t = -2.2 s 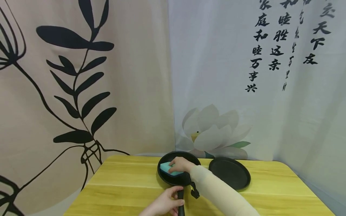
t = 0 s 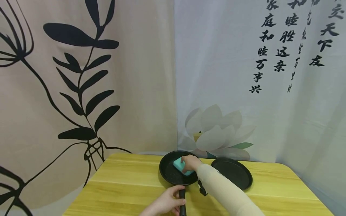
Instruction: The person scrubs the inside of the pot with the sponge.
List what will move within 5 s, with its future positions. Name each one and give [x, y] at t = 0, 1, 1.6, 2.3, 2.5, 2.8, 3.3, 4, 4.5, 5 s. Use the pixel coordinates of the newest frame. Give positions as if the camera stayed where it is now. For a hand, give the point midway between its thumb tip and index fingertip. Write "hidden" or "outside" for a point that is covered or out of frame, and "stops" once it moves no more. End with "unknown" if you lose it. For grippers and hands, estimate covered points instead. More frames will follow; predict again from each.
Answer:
turquoise sponge: [182, 166] [182, 173] [177, 174] [173, 171] [173, 169] [174, 169] [177, 169] [181, 170] [183, 162] [195, 158]
right hand: [179, 167] [179, 175] [173, 176] [169, 173] [170, 172] [171, 171] [174, 171] [177, 172] [180, 163] [191, 157]

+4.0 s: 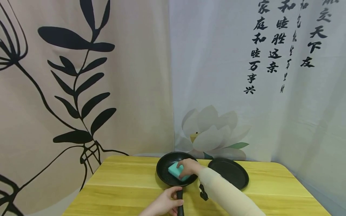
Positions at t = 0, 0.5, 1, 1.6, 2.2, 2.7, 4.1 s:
turquoise sponge: [178, 171] [180, 163] [192, 158] [206, 154] [229, 155] [241, 157] [258, 170]
right hand: [174, 173] [177, 164] [188, 158] [202, 153] [224, 154] [237, 156] [256, 170]

